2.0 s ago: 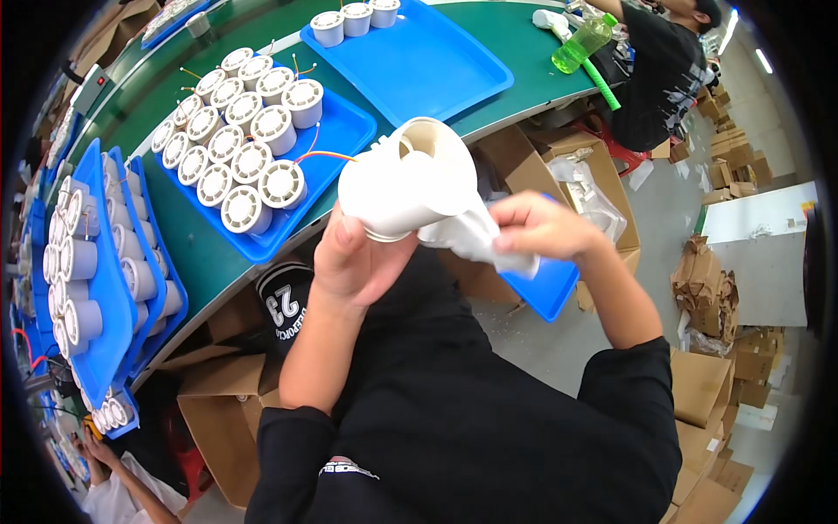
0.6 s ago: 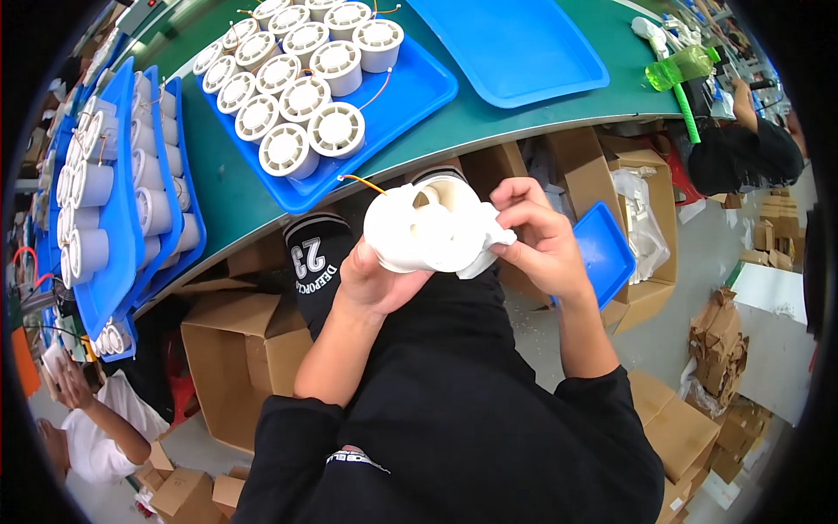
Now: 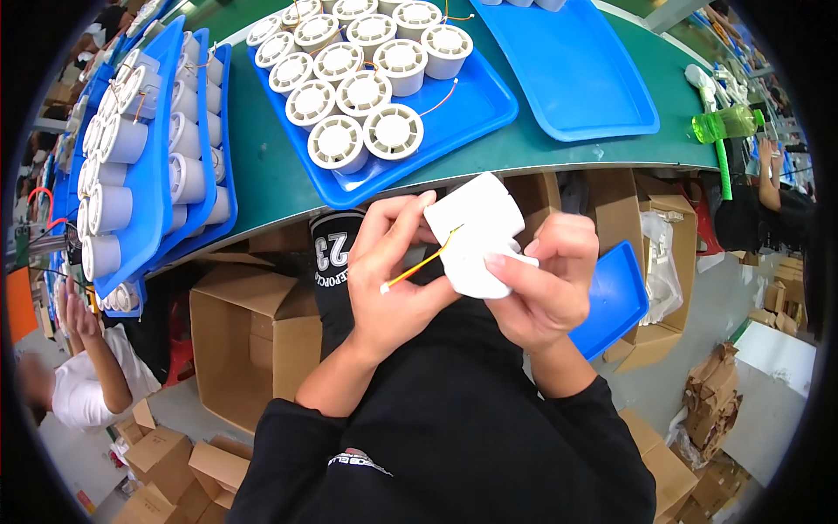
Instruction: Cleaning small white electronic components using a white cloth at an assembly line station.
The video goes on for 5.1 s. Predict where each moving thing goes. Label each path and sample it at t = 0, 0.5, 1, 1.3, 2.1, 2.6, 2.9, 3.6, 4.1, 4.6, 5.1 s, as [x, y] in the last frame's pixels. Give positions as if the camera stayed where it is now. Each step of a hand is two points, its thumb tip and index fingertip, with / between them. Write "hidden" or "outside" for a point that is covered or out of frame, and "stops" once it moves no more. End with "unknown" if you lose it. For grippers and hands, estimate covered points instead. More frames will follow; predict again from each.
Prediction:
white cloth: [482, 266] [456, 244] [472, 220] [476, 206] [567, 167] [444, 230] [472, 219] [510, 190] [572, 205] [568, 215] [585, 229]
white cylindrical component with wire: [471, 220] [429, 205] [429, 198] [429, 206] [418, 195] [416, 192] [418, 202] [461, 228] [413, 143] [507, 153] [513, 171]
left hand: [470, 261]/[430, 186] [448, 250]/[389, 191] [453, 250]/[408, 183] [427, 254]/[426, 207] [369, 222]/[414, 195] [397, 234]/[421, 204] [385, 229]/[428, 204] [409, 248]/[459, 238] [346, 165]/[438, 158] [486, 198]/[467, 136] [468, 210]/[514, 211]
right hand: [476, 282]/[492, 259] [447, 255]/[464, 223] [466, 241]/[490, 211] [484, 227]/[494, 203] [610, 190]/[607, 154] [432, 243]/[454, 222] [467, 212]/[474, 209] [505, 160]/[462, 151] [588, 167]/[572, 161] [590, 187]/[563, 161] [610, 212]/[593, 198]

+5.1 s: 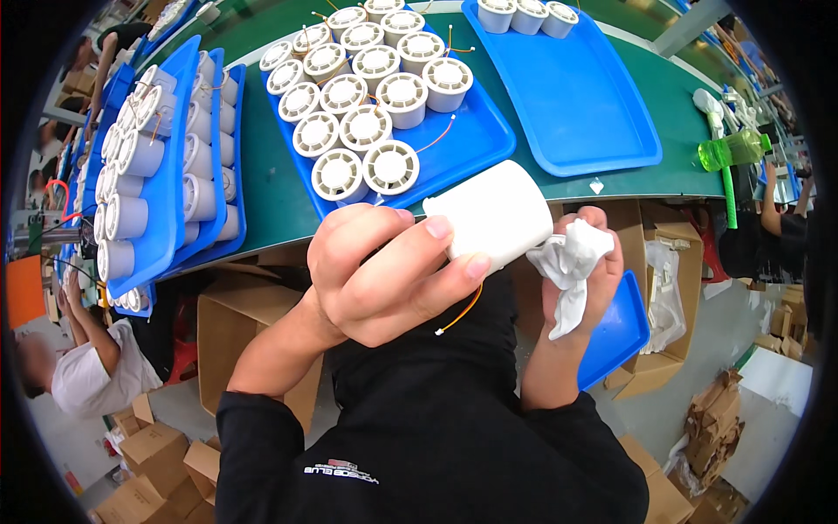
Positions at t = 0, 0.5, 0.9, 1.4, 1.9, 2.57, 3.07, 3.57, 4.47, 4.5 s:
white cloth: [571, 266] [512, 281] [486, 211] [522, 250] [505, 291] [460, 259] [530, 289] [541, 280] [502, 311] [494, 316]
white cylindrical component with wire: [490, 216] [474, 227] [463, 281] [439, 270] [431, 276] [448, 316] [598, 25] [581, 33] [588, 22] [588, 22]
left hand: [449, 251]/[485, 257] [446, 267]/[469, 269] [431, 304]/[441, 303] [417, 305]/[400, 294] [414, 307]/[396, 298] [398, 315]/[425, 337] [586, 36]/[613, 19] [579, 41]/[573, 25] unknown
right hand: [596, 250]/[581, 235] [487, 286]/[524, 278] [503, 218]/[505, 203] [520, 243]/[535, 220] [501, 286]/[515, 269] [481, 264]/[470, 250] [533, 284]/[531, 270] [538, 277]/[537, 264] [497, 308]/[493, 297] [490, 310]/[485, 301]

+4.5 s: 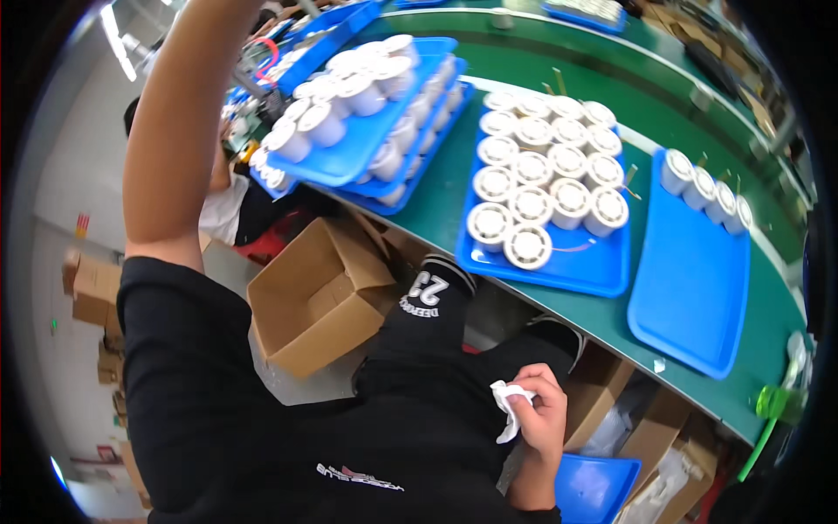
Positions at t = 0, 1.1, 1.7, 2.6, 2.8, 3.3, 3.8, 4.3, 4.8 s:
white cloth: [509, 405] [440, 384] [507, 286] [528, 262] [551, 255] [592, 307] [540, 286] [586, 366] [569, 345]
white cylindrical component with wire: [285, 141] [236, 128] [495, 287] [498, 292] [508, 299] [496, 254] [507, 284] [516, 289] [519, 327]
left hand: outside [233, 141]/[232, 113] [464, 311]/[465, 252] [457, 293]/[494, 267] [452, 279]/[497, 281] [436, 234]/[495, 257] [461, 249]/[515, 284] [482, 317]/[472, 253] [470, 319]/[475, 301]
right hand: [509, 399]/[512, 389] [444, 369]/[445, 364] [491, 302]/[499, 288] [541, 299]/[548, 290] [584, 295]/[579, 274] [603, 337]/[626, 327] [549, 299]/[551, 277] [584, 386]/[614, 380] [555, 347]/[569, 342]

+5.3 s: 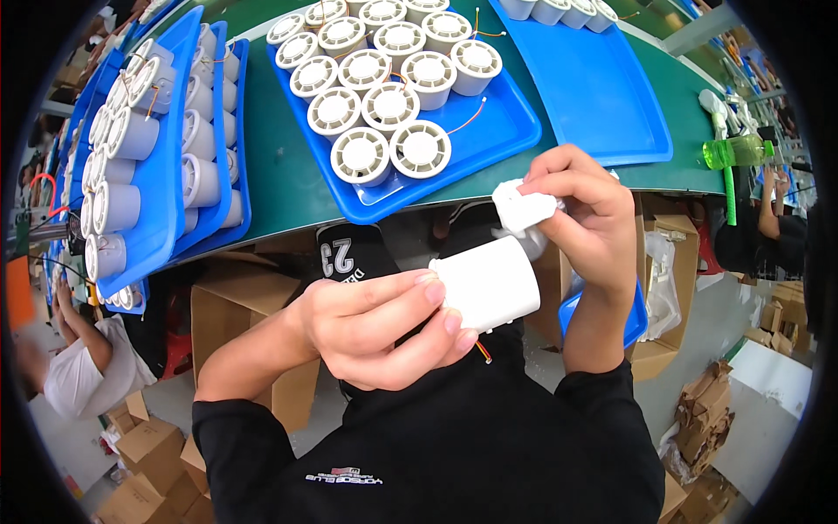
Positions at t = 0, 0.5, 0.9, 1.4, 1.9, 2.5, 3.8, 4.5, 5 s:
white cloth: [522, 210] [576, 227] [650, 261] [610, 307] [579, 285] [607, 325] [638, 256] [621, 249] [601, 274]
white cylindrical component with wire: [484, 284] [541, 258] [598, 229] [579, 266] [591, 339] [576, 336] [416, 39] [515, 29] [533, 28]
left hand: [459, 320]/[447, 318] [491, 281]/[504, 277] [558, 258]/[577, 255] [542, 243]/[567, 294] [553, 313]/[586, 371] [541, 306]/[564, 353] [354, 77]/[398, 65] [454, 44]/[517, 58] [525, 33]/[513, 12]
right hand: [534, 208]/[526, 192] [568, 233]/[569, 217] [635, 263]/[651, 248] [606, 293]/[616, 278] [581, 285]/[578, 276] [612, 306]/[613, 295] [642, 239]/[646, 236] [625, 233]/[629, 228] [602, 260]/[605, 259]

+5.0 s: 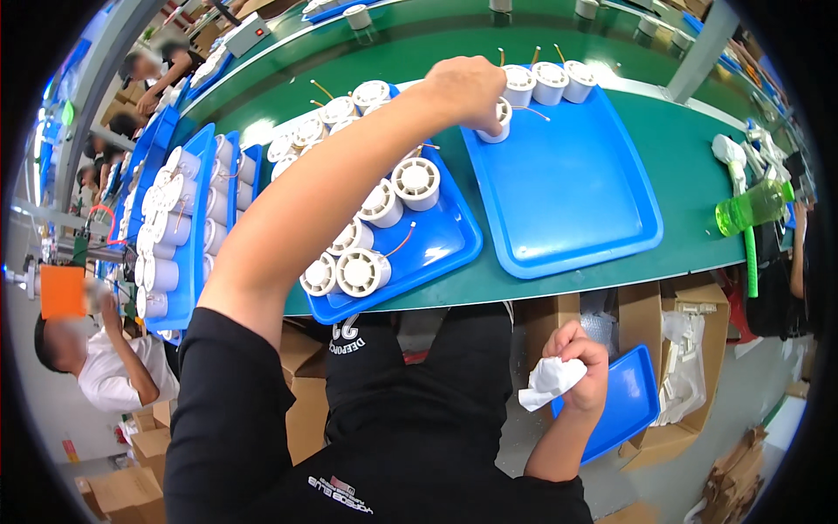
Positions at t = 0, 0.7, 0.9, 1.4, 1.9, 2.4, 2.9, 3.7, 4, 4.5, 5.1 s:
white cloth: [551, 381] [477, 376] [433, 386] [378, 376] [262, 361] [376, 312] [424, 310] [408, 328] [360, 316] [461, 272] [446, 298]
white cylindrical component with wire: [152, 304] [152, 304] [152, 300] [121, 307] [241, 341] [350, 374] [358, 305] [353, 267] [371, 270] [360, 268] [379, 263]
left hand: [488, 126]/[479, 102] [140, 289]/[132, 284] [155, 294]/[146, 299] [132, 319]/[117, 291] [256, 363]/[228, 312] [332, 392]/[321, 342] [366, 333]/[322, 293] [313, 282]/[359, 265] [334, 296]/[368, 273] [313, 282]/[368, 258] [337, 283]/[380, 261]
right hand: [553, 367]/[560, 365] [476, 357]/[484, 352] [431, 369]/[437, 361] [378, 360]/[379, 353] [275, 346]/[245, 348] [383, 313]/[351, 296] [435, 304]/[409, 277] [412, 321]/[414, 313] [374, 310]/[356, 300] [480, 261]/[491, 246] [454, 290]/[467, 277]

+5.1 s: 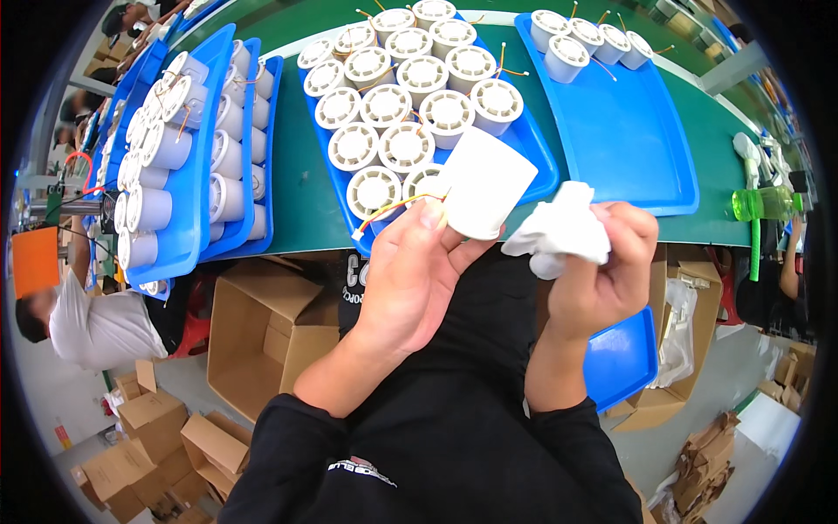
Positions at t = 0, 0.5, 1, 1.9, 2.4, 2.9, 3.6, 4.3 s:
white cloth: [560, 229] [602, 192] [636, 223] [633, 256] [627, 257] [691, 304] [686, 337] [482, 293]
white cylindrical component with wire: [484, 182] [515, 211] [574, 255] [504, 98] [473, 99] [613, 99] [602, 63] [582, 65]
left hand: [429, 202]/[473, 182] [475, 237]/[471, 201] [550, 318]/[567, 315] [473, 100]/[527, 96] [474, 100]/[556, 85] [645, 111]/[629, 64] [616, 82]/[618, 52] [141, 241]/[126, 235]
right hand: [565, 222]/[592, 208] [610, 188]/[623, 175] [647, 223]/[655, 212] [661, 255]/[664, 239] [657, 258]/[660, 242] [713, 316]/[715, 309] [707, 333]/[713, 317] [502, 273]/[498, 261]

